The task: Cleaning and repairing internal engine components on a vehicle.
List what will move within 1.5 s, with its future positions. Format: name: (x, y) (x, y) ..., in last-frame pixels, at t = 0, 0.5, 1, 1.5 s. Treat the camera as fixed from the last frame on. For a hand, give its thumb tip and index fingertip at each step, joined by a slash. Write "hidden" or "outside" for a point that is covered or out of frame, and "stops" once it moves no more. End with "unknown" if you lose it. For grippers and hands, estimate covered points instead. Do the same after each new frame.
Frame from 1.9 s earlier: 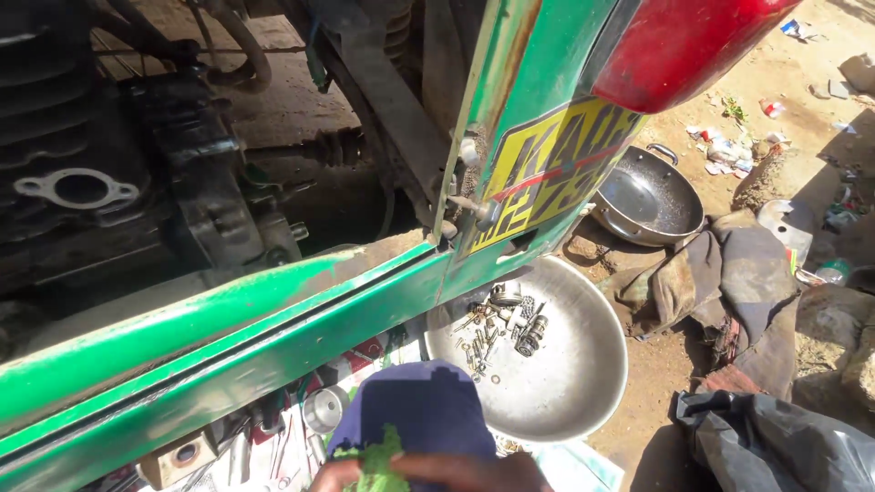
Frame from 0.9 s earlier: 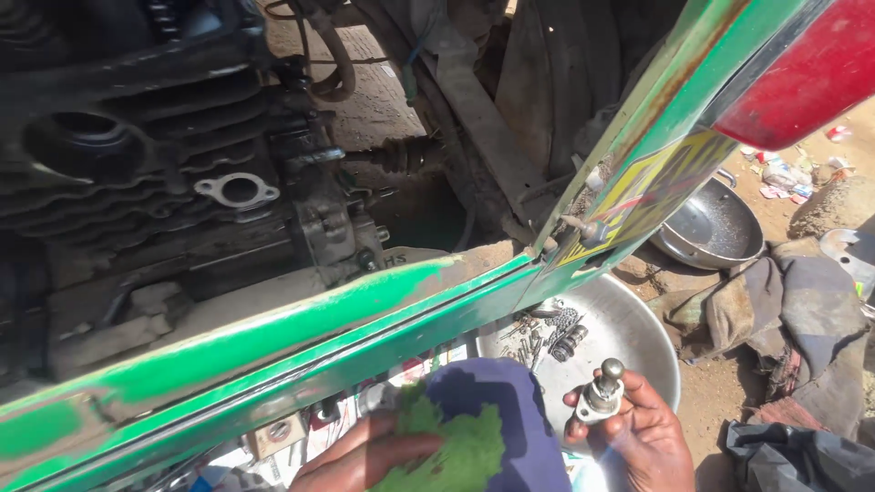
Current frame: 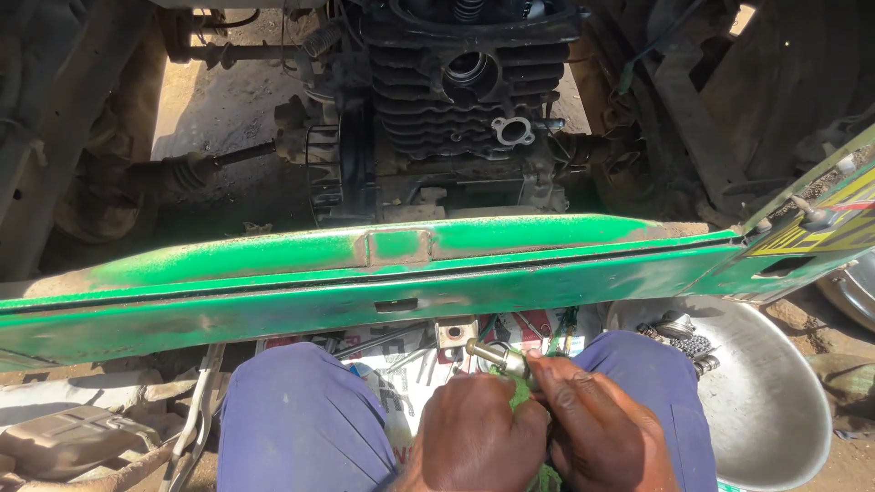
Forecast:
green cleaning rag: (521, 396) (394, 399) (508, 426) (437, 427)
metal chain tensioner with plunger: (509, 359) (520, 392) (533, 409) (508, 378)
left hand: (527, 405)/(502, 420) (382, 374)/(397, 339) (531, 431)/(540, 391) (461, 383)/(444, 353)
right hand: (553, 404)/(548, 355) (522, 424)/(524, 378) (560, 433)/(524, 425) (528, 412)/(531, 362)

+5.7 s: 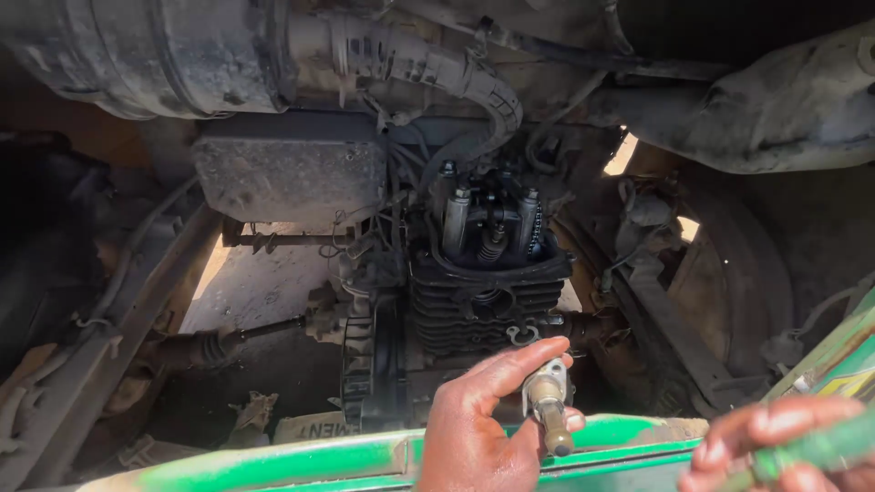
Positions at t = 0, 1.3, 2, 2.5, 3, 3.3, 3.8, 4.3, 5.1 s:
metal chain tensioner with plunger: (550, 402) (528, 408) (520, 406) (527, 410) (528, 416) (531, 419) (546, 431) (552, 432) (559, 438)
green-handled screwdriver: hidden (624, 382) (619, 373) (609, 374) (605, 363) (603, 365) (612, 379) (621, 377) (610, 368)
left hand: (567, 414)/(563, 344) (519, 411)/(531, 365) (513, 413)/(523, 360) (511, 414)/(518, 362) (513, 423)/(522, 369) (518, 426)/(525, 371) (538, 440)/(542, 386) (546, 441)/(547, 389) (541, 443)/(552, 399)

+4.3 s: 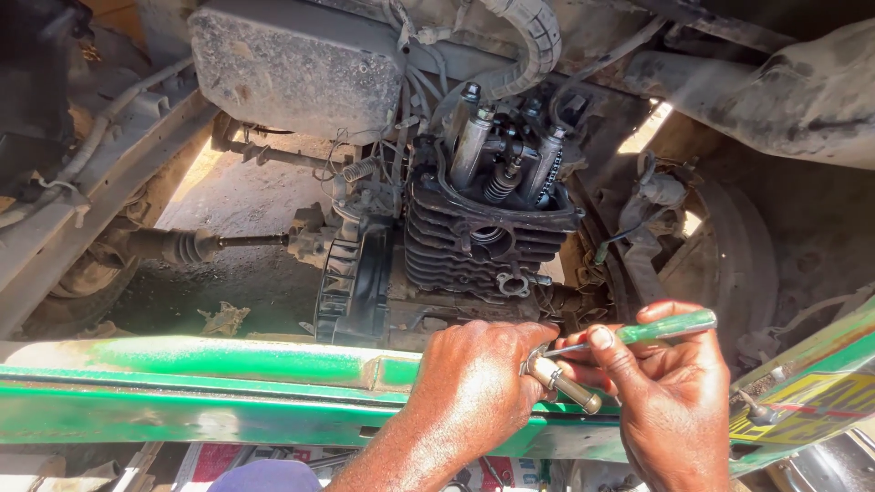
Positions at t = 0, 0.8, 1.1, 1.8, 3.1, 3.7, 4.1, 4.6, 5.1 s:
green-handled screwdriver: (632, 335) (622, 325) (615, 323) (608, 319) (608, 317) (607, 328) (612, 330) (665, 355) (611, 418)
left hand: (546, 382)/(555, 335) (540, 383)/(557, 346) (538, 378)/(550, 356) (547, 387)/(535, 369) (552, 399)/(537, 371) (548, 398)/(556, 355) (545, 394)/(556, 356) (549, 393)/(551, 330) (550, 394)/(552, 343)
right hand: (600, 339)/(634, 313) (599, 330)/(637, 299) (580, 334)/(613, 302) (578, 327)/(616, 295) (580, 329)/(612, 292) (580, 337)/(613, 302) (579, 338)/(616, 307) (635, 352)/(630, 334) (598, 421)/(578, 376)

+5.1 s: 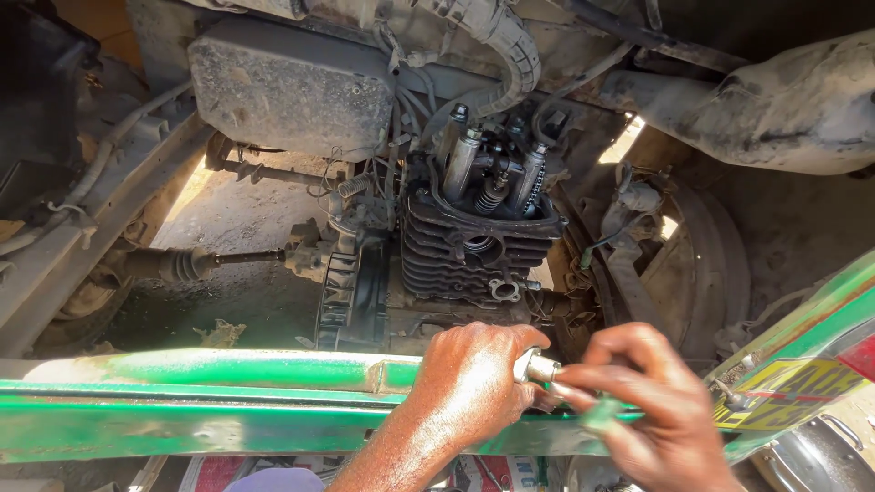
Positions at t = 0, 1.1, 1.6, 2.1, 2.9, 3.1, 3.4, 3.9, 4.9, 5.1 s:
metal chain tensioner with plunger: (541, 368) (569, 401) (552, 404) (536, 397) (521, 392) (527, 393) (540, 406) (535, 397) (530, 386) (529, 383)
green-handled screwdriver: (599, 415) (690, 399) (684, 408) (667, 392) (608, 455) (617, 439) (624, 387) (634, 432) (631, 424) (620, 447)
left hand: (540, 396)/(541, 346) (595, 425)/(591, 345) (577, 417)/(575, 359) (525, 364)/(573, 359) (504, 338)/(559, 393) (519, 348)/(557, 399) (540, 362)/(575, 398) (531, 353)/(572, 387) (527, 358)/(562, 380) (528, 351)/(559, 373)
right hand: (588, 420)/(566, 376) (659, 393)/(717, 371) (655, 406)/(709, 389) (631, 397)/(682, 365) (585, 432)/(639, 437) (574, 415)/(637, 421) (592, 404)/(631, 363) (602, 419)/(662, 412) (606, 409)/(660, 415) (587, 422)/(643, 426)

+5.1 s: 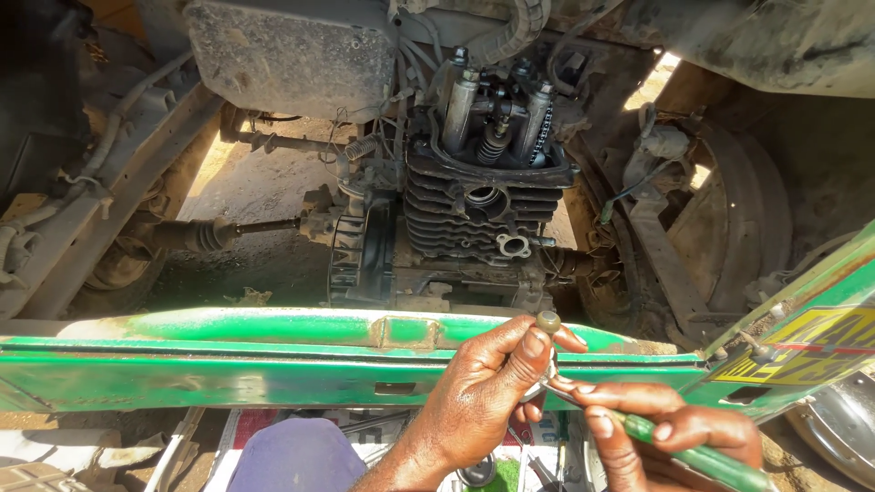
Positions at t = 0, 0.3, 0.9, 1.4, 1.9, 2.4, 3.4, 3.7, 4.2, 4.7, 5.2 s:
metal chain tensioner with plunger: (543, 362) (524, 352) (527, 351) (522, 353) (504, 345) (525, 347) (523, 358) (514, 350) (501, 346) (504, 344) (507, 352)
green-handled screwdriver: (643, 429) (634, 412) (615, 409) (612, 402) (617, 402) (613, 404) (628, 378) (620, 386) (605, 401) (605, 408) (612, 393)
left hand: (541, 330)/(576, 351) (508, 310)/(554, 348) (514, 312)/(551, 357) (506, 304)/(549, 352) (490, 294)/(545, 338) (513, 310)/(550, 342) (514, 316)/(549, 351) (494, 303)/(532, 340) (477, 297)/(517, 331) (485, 291)/(522, 336) (491, 295)/(526, 346)
right hand: (606, 402)/(669, 407) (592, 401)/(650, 398) (570, 395)/(623, 396) (564, 386)/(623, 395) (583, 389)/(642, 399) (576, 382)/(635, 393) (589, 369)/(645, 359) (580, 375)/(631, 370) (570, 378)/(625, 386) (563, 381)/(596, 385) (569, 381)/(597, 381)

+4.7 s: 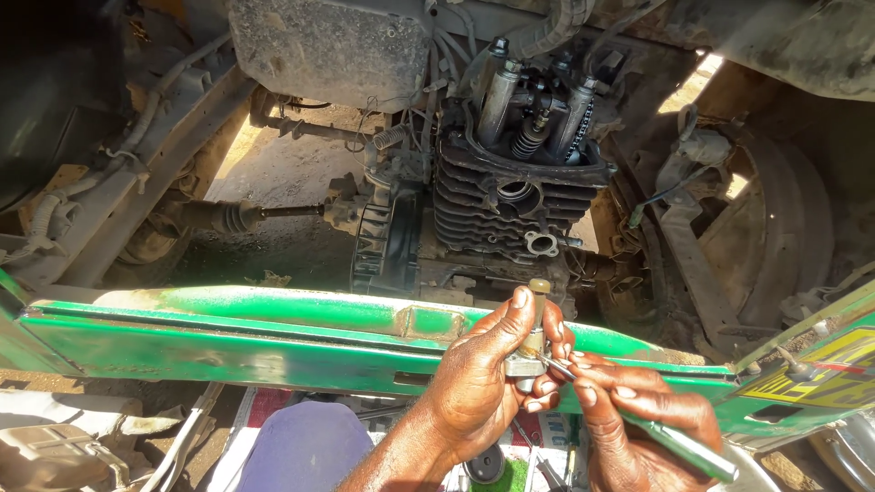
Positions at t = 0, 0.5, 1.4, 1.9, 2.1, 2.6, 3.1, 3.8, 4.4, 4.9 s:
green-handled screwdriver: (634, 417) (642, 402) (629, 396) (619, 390) (612, 385) (613, 373) (623, 418) (634, 422) (633, 427) (589, 427)
right hand: (590, 386)/(626, 393) (596, 386)/(627, 388) (592, 385)/(618, 377) (586, 378)/(607, 378) (585, 375)/(607, 370) (593, 370)/(605, 360) (581, 383)/(613, 386) (588, 389)/(624, 391) (585, 395)/(624, 393) (570, 414)/(609, 412)

